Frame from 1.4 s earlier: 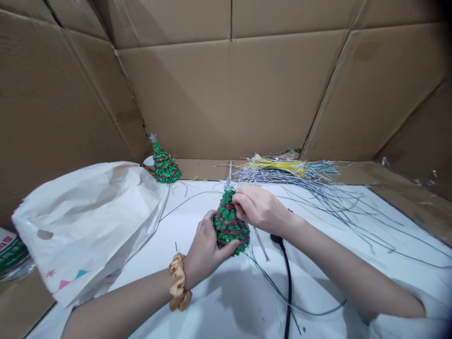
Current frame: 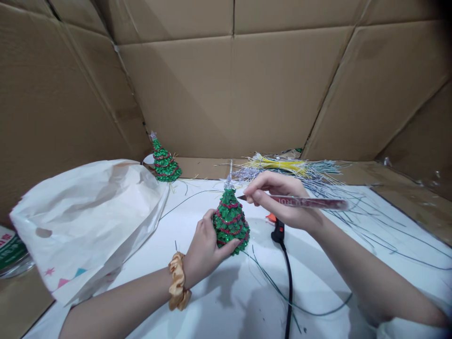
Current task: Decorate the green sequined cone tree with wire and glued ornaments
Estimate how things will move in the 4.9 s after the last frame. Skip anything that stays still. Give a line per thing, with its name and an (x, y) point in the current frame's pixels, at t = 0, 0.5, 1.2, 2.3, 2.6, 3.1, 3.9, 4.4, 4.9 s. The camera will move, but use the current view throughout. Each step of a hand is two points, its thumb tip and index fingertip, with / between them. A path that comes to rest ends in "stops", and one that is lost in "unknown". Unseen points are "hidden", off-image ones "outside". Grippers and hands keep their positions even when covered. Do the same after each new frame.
pink patterned tweezers: (297, 202) (284, 198) (282, 199) (273, 200) (267, 200) (266, 201) (266, 201) stops
left hand: (236, 238)/(219, 210) (235, 239)/(218, 210) (236, 239)/(218, 210) (236, 240)/(218, 210) (236, 240)/(219, 210) (225, 217)/(228, 203) (225, 213)/(236, 203) (223, 214)/(234, 203) (221, 215)/(234, 205)
right hand: (253, 193)/(248, 196) (245, 199)/(247, 202) (245, 200)/(247, 205) (255, 187)/(250, 196) (255, 186)/(250, 195) (256, 186)/(250, 192) (258, 184)/(250, 197) stops

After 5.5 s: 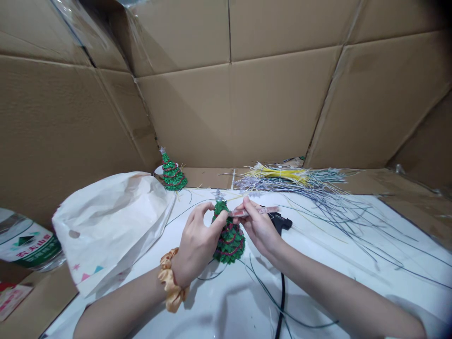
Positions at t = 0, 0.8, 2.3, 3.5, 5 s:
green sequined cone tree: (227, 236) (230, 238) (228, 241) (221, 229) (225, 226)
pink patterned tweezers: (253, 212) (254, 212) (262, 205) (230, 227) (231, 225)
left hand: (216, 223)/(225, 214) (225, 215)/(223, 221) (219, 219)/(218, 229) (207, 218)/(206, 217) (218, 210)/(219, 212)
right hand: (245, 197)/(239, 210) (243, 198)/(238, 209) (250, 190)/(241, 202) (209, 227)/(225, 207) (221, 226)/(229, 205)

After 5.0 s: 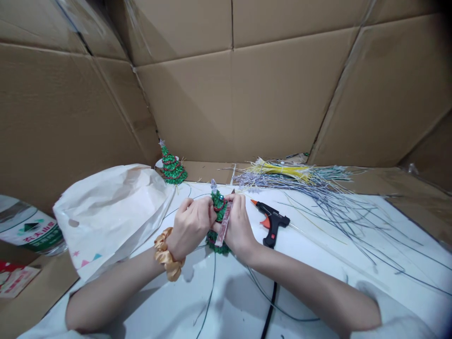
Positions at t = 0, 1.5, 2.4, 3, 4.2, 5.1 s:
green sequined cone tree: (218, 222) (216, 224) (205, 220) (210, 223) (217, 227) (218, 226)
pink patterned tweezers: (225, 221) (233, 218) (242, 242) (236, 250) (252, 230) (257, 226)
left hand: (212, 205)/(212, 208) (180, 193)/(183, 199) (196, 177)/(192, 188) (216, 222)/(223, 208) (224, 230)/(216, 209) (225, 230)/(217, 210)
right hand: (215, 221)/(224, 201) (214, 211)/(229, 192) (218, 235)/(215, 223) (211, 225)/(214, 221) (220, 220)/(229, 228) (227, 212)/(226, 221)

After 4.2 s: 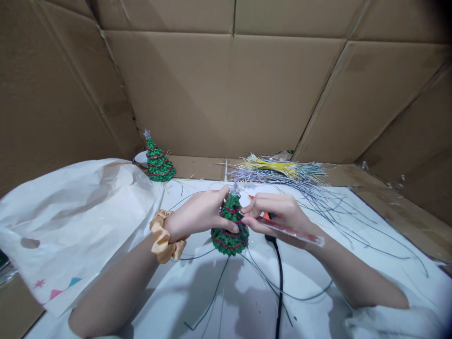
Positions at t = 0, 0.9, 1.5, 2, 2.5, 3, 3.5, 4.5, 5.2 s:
green sequined cone tree: (230, 227) (232, 226) (231, 226) (233, 226) (234, 227) (232, 231) (233, 230) (239, 227) (247, 227)
pink patterned tweezers: (282, 229) (285, 224) (282, 238) (285, 216) (287, 233) (285, 243) (287, 237) (312, 179) (308, 178)
left hand: (240, 230)/(226, 208) (241, 230)/(226, 209) (240, 230)/(226, 209) (242, 230)/(227, 209) (241, 230)/(228, 210) (243, 231)/(228, 209) (244, 232)/(228, 210) (241, 226)/(230, 209) (242, 196)/(239, 190)
right hand: (244, 221)/(255, 228) (250, 212)/(249, 221) (249, 220)/(250, 229) (251, 205)/(248, 212) (251, 216)/(253, 226) (251, 219)/(253, 229) (250, 220)/(253, 229) (295, 160)/(279, 182) (290, 162)/(275, 182)

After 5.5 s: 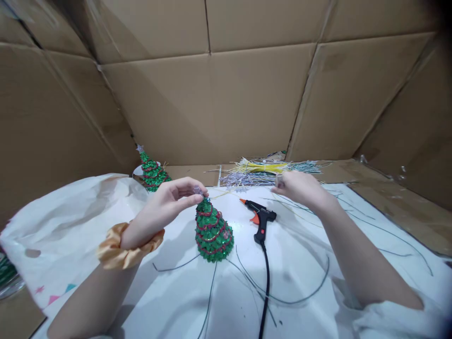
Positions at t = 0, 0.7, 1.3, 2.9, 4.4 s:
green sequined cone tree: (213, 232) (199, 242) (190, 232) hidden (165, 255)
pink patterned tweezers: (280, 182) (283, 195) (281, 200) hidden (283, 203)
left hand: (205, 195)/(206, 195) (189, 209)/(194, 204) (190, 191)/(185, 194) unknown
right hand: (271, 187)/(279, 192) (295, 201)/(294, 197) (295, 204)/(294, 200) (243, 187)/(244, 184) (238, 171)/(239, 181)

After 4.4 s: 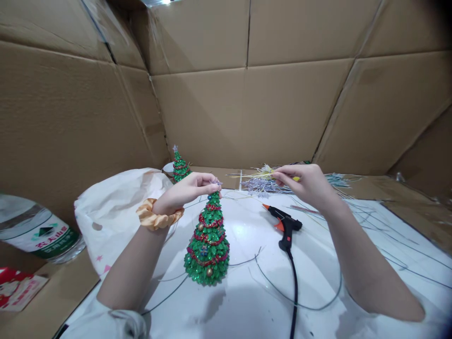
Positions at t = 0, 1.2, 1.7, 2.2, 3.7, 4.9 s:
green sequined cone tree: (208, 242) (219, 245) (217, 232) (205, 208) (202, 219) hidden
yellow wire strand: (265, 174) (226, 179) (233, 182) (251, 176) (219, 168) hidden
left hand: (223, 188)/(223, 193) (236, 197)/(241, 195) (192, 240)/(184, 252) (183, 198)/(191, 196) (183, 223)/(183, 212) unknown
right hand: (276, 174)/(275, 184) (233, 181)/(233, 187) (245, 180)/(244, 188) (244, 188)/(244, 195) (243, 175)/(242, 181) (247, 192)/(231, 195)

